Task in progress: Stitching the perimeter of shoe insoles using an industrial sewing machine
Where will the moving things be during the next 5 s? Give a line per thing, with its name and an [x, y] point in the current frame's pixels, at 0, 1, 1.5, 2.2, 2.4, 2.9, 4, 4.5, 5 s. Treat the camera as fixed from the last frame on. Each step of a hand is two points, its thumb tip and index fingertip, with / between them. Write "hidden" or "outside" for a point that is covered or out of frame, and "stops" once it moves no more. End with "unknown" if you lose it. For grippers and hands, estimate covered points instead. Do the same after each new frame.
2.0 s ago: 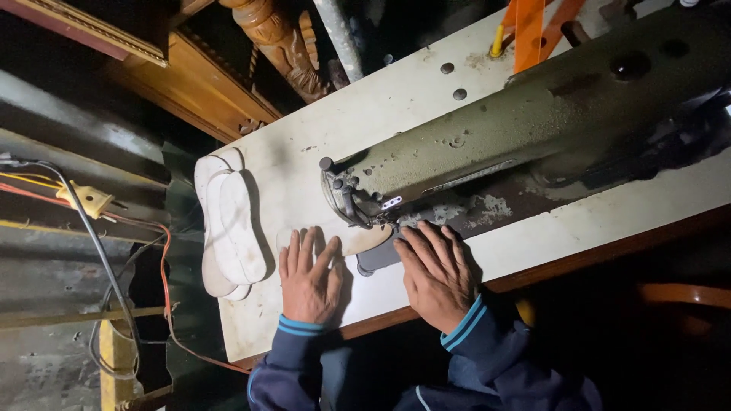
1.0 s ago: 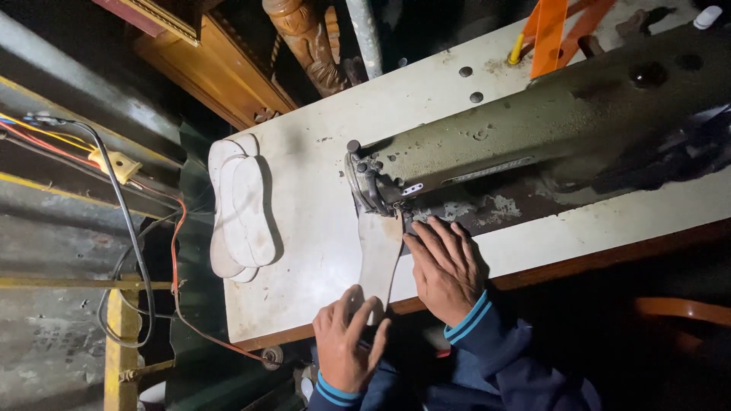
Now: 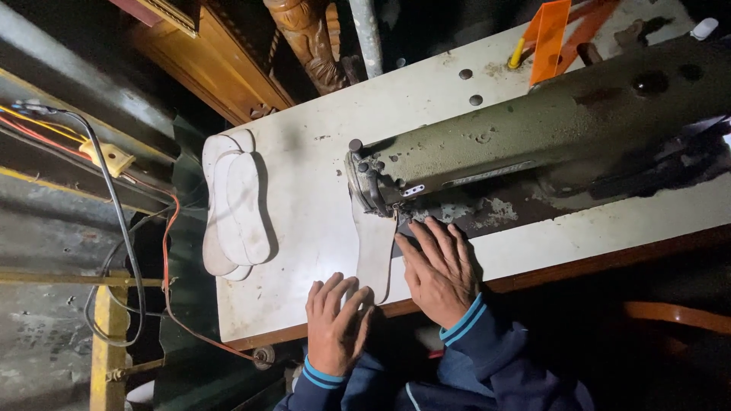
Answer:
pale shoe insole: [375, 242] [375, 229] [373, 221] [371, 209] [369, 206] [365, 196] [347, 193] [336, 231] [349, 247]
left hand: [370, 310]/[366, 289] [386, 287]/[382, 280] [387, 277]/[382, 264] [387, 262]/[378, 248] [385, 257]/[377, 244] [382, 249]/[374, 234] [378, 239]/[358, 208] [381, 264]/[361, 227] [389, 288]/[367, 249]

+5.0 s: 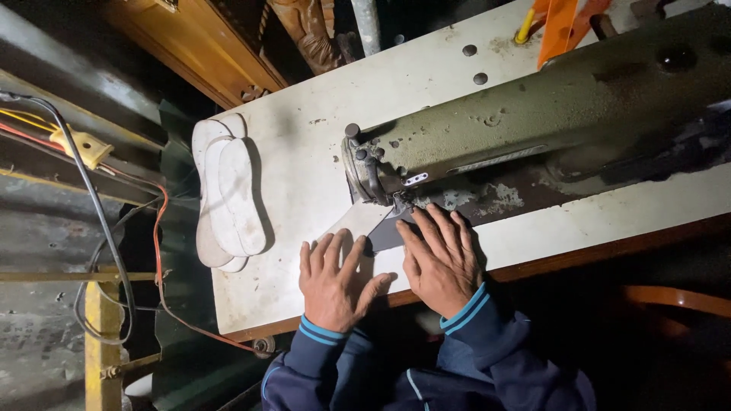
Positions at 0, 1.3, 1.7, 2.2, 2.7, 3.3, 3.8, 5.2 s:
pale shoe insole: [346, 236] [380, 242] [380, 235] [378, 224] [375, 215] [372, 203] [368, 189] [343, 177]
left hand: [388, 278]/[364, 238] [404, 309]/[389, 273] [409, 298]/[393, 268] [399, 285]/[385, 257] [391, 277]/[378, 246] [371, 261]/[367, 230] [366, 249]/[363, 218] [379, 232]/[354, 204]
right hand: [410, 246]/[398, 224] [416, 245]/[397, 229] [425, 240]/[402, 229] [419, 241]/[402, 228] stops

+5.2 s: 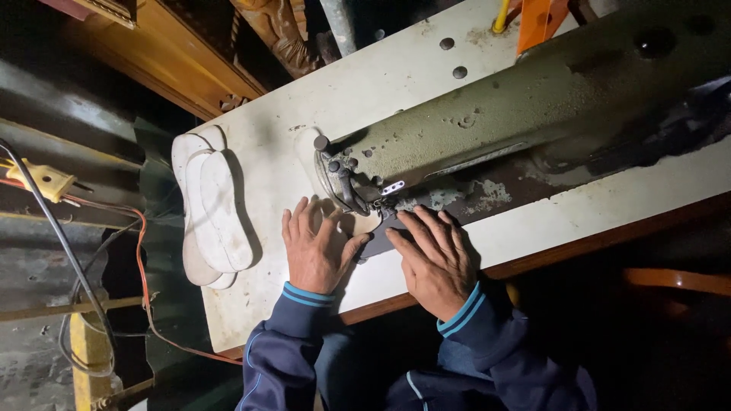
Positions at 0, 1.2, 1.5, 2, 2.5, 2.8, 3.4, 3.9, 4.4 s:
pale shoe insole: [327, 186] [327, 249] [335, 254] [360, 253] [361, 254] [361, 248] [360, 240] [358, 233] [357, 222]
left hand: [368, 239]/[341, 212] [375, 268]/[366, 239] [366, 269]/[356, 239] [375, 303]/[359, 281] [378, 316]/[364, 293] [377, 319]/[361, 296] [372, 309]/[362, 295] [377, 305]/[366, 285] [385, 292]/[377, 274]

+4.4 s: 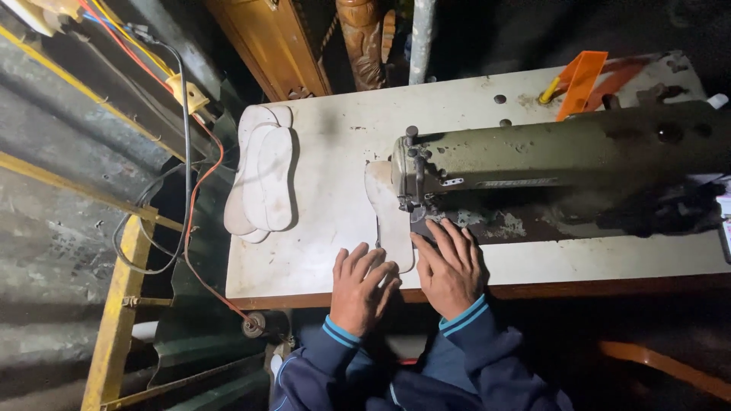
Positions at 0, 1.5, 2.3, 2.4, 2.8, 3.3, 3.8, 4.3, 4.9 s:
pale shoe insole: [391, 216] [390, 192] [385, 182] [382, 180] [374, 182] [362, 224] [390, 253] [413, 251] [406, 243]
left hand: [398, 283]/[395, 265] [400, 248]/[393, 231] [375, 198]/[382, 181] [379, 194]/[382, 178] [374, 194]/[375, 176] [368, 255]/[362, 233] [398, 301]/[394, 275] [418, 312]/[418, 295] [418, 301]/[404, 283]
right hand: [424, 250]/[412, 236] [425, 248]/[416, 229] [427, 247]/[419, 225] [427, 248]/[419, 225] [428, 249]/[421, 226] [429, 251]/[424, 227] [430, 251]/[424, 228] stops

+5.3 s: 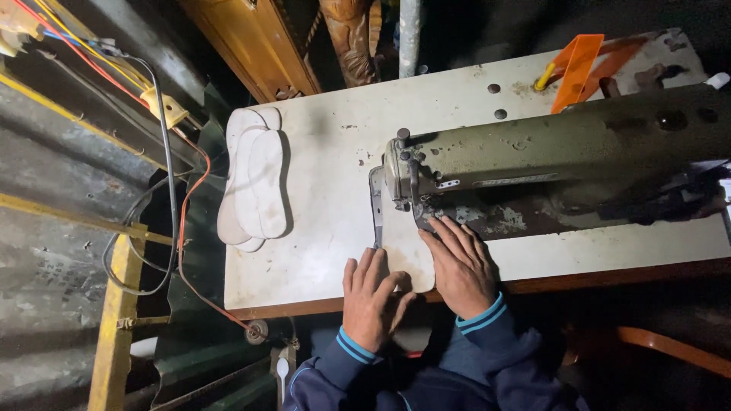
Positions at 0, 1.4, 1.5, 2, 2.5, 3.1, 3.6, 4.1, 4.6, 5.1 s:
pale shoe insole: [402, 234] [400, 213] [400, 211] [398, 201] [398, 189] [391, 178] [375, 182] [367, 236] [405, 251] [404, 244]
left hand: [414, 293]/[401, 275] [399, 267]/[395, 248] [399, 264]/[394, 245] [392, 253]/[389, 231] [372, 211]/[382, 199] [378, 181]/[386, 170] [353, 202]/[365, 183] [389, 281]/[387, 255] [404, 295]/[413, 270] [422, 307]/[415, 275]
right hand: [436, 251]/[421, 233] [437, 249]/[427, 229] [437, 248]/[427, 229] [437, 248]/[426, 227] [409, 247]/[424, 223] [408, 244]/[418, 218] [408, 244]/[419, 215] [419, 237]/[421, 210] [430, 235]/[423, 213] [429, 234]/[425, 214]

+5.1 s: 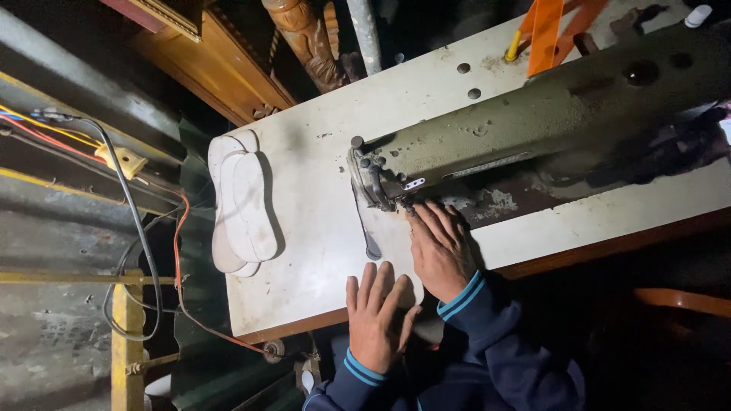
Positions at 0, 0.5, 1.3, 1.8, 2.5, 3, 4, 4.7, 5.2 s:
pale shoe insole: [392, 247] [389, 236] [390, 230] [385, 216] [382, 202] [379, 193] [371, 175] [349, 230] [389, 261]
left hand: [419, 307]/[406, 276] [411, 295]/[402, 271] [410, 281]/[399, 258] [408, 271]/[388, 246] [397, 255]/[378, 233] [379, 244]/[375, 221] [363, 184]/[366, 160] [362, 263]/[356, 245] [419, 309]/[403, 280]
right hand: [414, 233]/[407, 213] [414, 234]/[408, 213] [415, 236]/[409, 219] [414, 236]/[409, 219] [409, 236]/[407, 218] [403, 240]/[407, 215] [400, 236]/[404, 207] [407, 235]/[409, 210] [415, 234]/[410, 214]

